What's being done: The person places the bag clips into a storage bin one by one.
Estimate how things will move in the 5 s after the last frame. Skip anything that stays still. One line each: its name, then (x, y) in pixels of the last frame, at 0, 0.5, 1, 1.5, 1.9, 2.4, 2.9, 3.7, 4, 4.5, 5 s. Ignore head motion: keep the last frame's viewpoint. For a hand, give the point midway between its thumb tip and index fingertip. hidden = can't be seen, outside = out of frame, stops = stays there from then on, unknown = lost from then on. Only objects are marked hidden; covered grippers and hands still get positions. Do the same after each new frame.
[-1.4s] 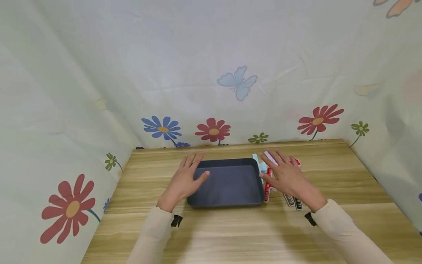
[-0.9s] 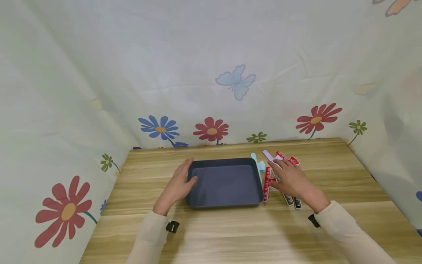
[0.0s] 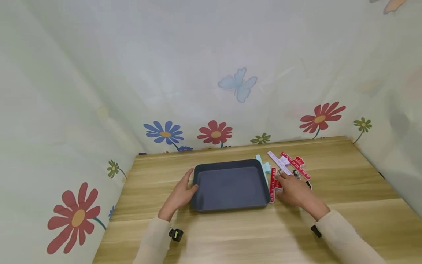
red bag clip: (274, 185) (274, 185) (274, 185) (271, 186) (271, 186) (270, 186) (270, 184) (273, 178) (267, 170) (262, 168) (256, 168)
right hand: (270, 182) (270, 183) (271, 182) (271, 181) (270, 183) (270, 183) (269, 180) (273, 174) (266, 169) (261, 165) (254, 165)

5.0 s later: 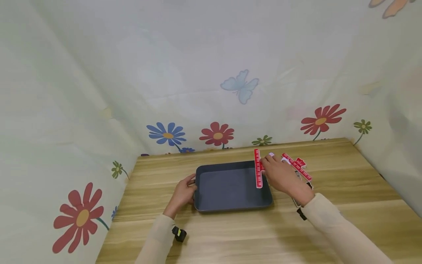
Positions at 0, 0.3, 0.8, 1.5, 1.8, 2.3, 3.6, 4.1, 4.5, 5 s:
red bag clip: (258, 169) (251, 169) (242, 173) (229, 180) (226, 182) (219, 184) (207, 190) (203, 192) stops
right hand: (256, 166) (249, 166) (239, 170) (229, 178) (225, 179) (217, 181) (205, 184) (202, 187) (200, 186) (206, 182)

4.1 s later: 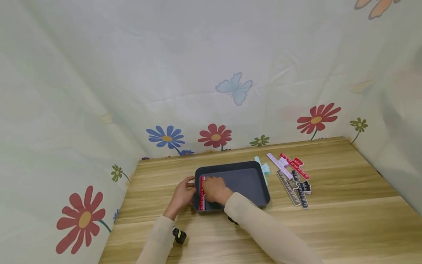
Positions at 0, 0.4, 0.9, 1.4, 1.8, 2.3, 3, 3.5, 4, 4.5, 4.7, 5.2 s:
right hand: (201, 188) (199, 187) (205, 183) (226, 174) (246, 169) (263, 169) (268, 173) (274, 173) (282, 176) (284, 181) stops

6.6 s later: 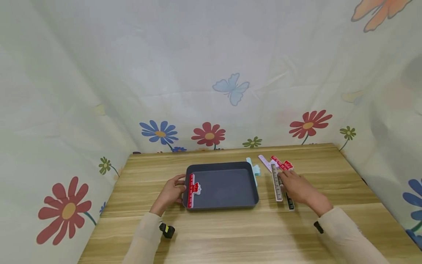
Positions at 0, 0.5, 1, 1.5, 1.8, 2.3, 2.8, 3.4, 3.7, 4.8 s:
gray-beige bag clip: (277, 183) (268, 177) (256, 175) (243, 173) (236, 174) (222, 178) (213, 182) (208, 188) (206, 188) (200, 191)
right hand: (273, 178) (265, 174) (254, 172) (242, 170) (234, 171) (220, 175) (213, 179) (207, 185) (205, 185) (198, 189)

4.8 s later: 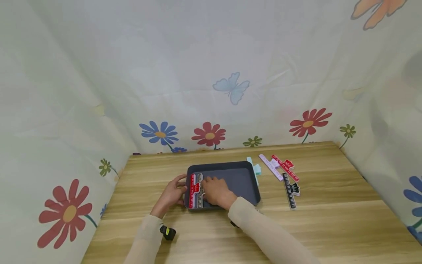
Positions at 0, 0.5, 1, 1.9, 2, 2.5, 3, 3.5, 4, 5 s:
right hand: (199, 189) (199, 186) (202, 186) (215, 179) (219, 179) (239, 175) (260, 172) (274, 175) (282, 180) (285, 186)

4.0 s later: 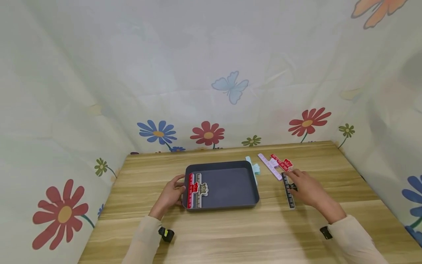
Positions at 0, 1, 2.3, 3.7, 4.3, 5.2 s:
black bag clip: (289, 190) (288, 189) (285, 184) (257, 175) (239, 178) (218, 184)
right hand: (281, 180) (284, 186) (283, 181) (259, 170) (243, 172) (221, 180)

